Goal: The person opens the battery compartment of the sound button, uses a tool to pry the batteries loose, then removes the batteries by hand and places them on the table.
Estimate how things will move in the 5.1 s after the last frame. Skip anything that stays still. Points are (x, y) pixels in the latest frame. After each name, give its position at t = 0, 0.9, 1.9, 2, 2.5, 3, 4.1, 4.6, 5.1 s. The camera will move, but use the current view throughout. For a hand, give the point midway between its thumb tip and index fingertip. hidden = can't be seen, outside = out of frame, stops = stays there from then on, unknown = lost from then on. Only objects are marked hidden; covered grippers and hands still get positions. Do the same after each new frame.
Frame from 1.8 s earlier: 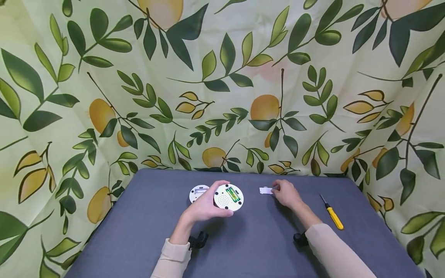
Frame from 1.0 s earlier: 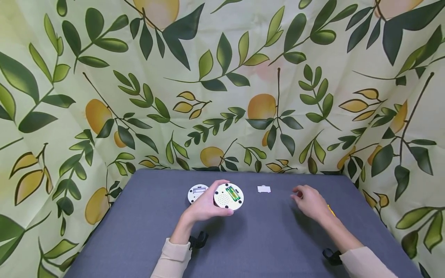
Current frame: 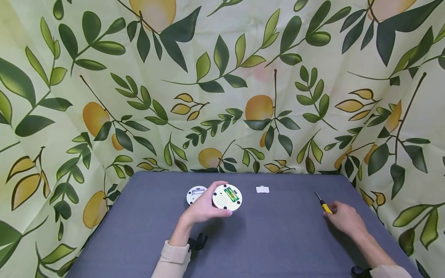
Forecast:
yellow-handled screwdriver: (327, 209) (313, 207) (287, 202) (285, 200) (274, 193) (264, 189) (260, 190) stops
right hand: (332, 214) (322, 212) (300, 200) (298, 199) (288, 192) (279, 188) (270, 188) (270, 191) (269, 194)

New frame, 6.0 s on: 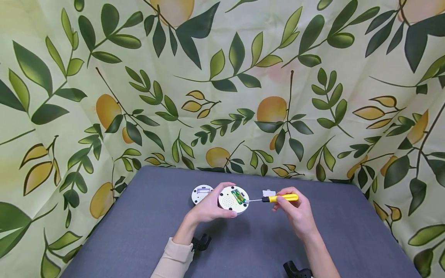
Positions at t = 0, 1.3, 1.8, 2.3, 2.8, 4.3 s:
yellow-handled screwdriver: (273, 198) (262, 185) (261, 184) (260, 184) (261, 184) (286, 206)
green battery: (240, 196) (245, 202) (246, 203) (246, 203) (246, 203) (244, 201)
left hand: (238, 201) (243, 206) (244, 208) (243, 209) (243, 210) (241, 206)
right hand: (281, 199) (266, 182) (265, 181) (263, 181) (264, 180) (289, 207)

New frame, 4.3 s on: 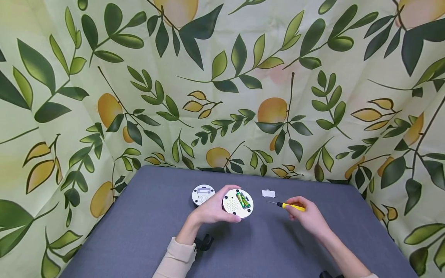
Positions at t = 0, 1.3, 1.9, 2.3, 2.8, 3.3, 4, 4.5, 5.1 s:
yellow-handled screwdriver: (286, 205) (337, 211) (343, 216) (341, 218) stops
right hand: (289, 207) (344, 214) (347, 223) (344, 225) (346, 218) (333, 207) (307, 197) (295, 198) (279, 203)

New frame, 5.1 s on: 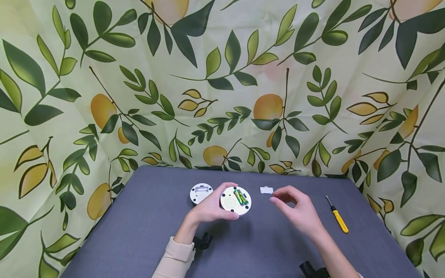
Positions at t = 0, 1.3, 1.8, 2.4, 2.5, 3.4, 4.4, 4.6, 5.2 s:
green battery: (243, 197) (244, 199) (243, 197) (243, 195) (244, 195) (262, 192) (269, 196) stops
right hand: (276, 200) (251, 206) (249, 205) (250, 199) (251, 198) (268, 195) (277, 198) stops

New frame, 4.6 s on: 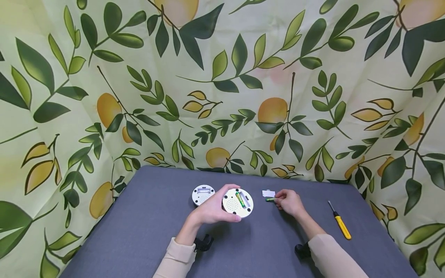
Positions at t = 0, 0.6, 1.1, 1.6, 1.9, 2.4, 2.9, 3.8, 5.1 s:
green battery: (241, 200) (240, 200) (241, 200) (241, 200) (242, 200) (242, 201) (243, 201) (246, 201) (267, 201)
right hand: (279, 201) (278, 200) (279, 191) (275, 183) (270, 183) (253, 189) (243, 197) (251, 198) (275, 205)

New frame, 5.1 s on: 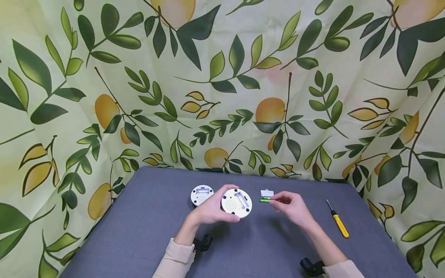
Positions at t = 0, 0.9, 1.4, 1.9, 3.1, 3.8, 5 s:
round white sound button: (236, 203) (237, 203) (237, 204) (237, 204) (241, 200) (252, 201) (286, 207)
left hand: (241, 205) (241, 205) (241, 205) (242, 206) (245, 200) (251, 200) (281, 209)
right hand: (273, 204) (279, 204) (279, 204) (278, 204) (265, 210) (262, 209) (295, 212)

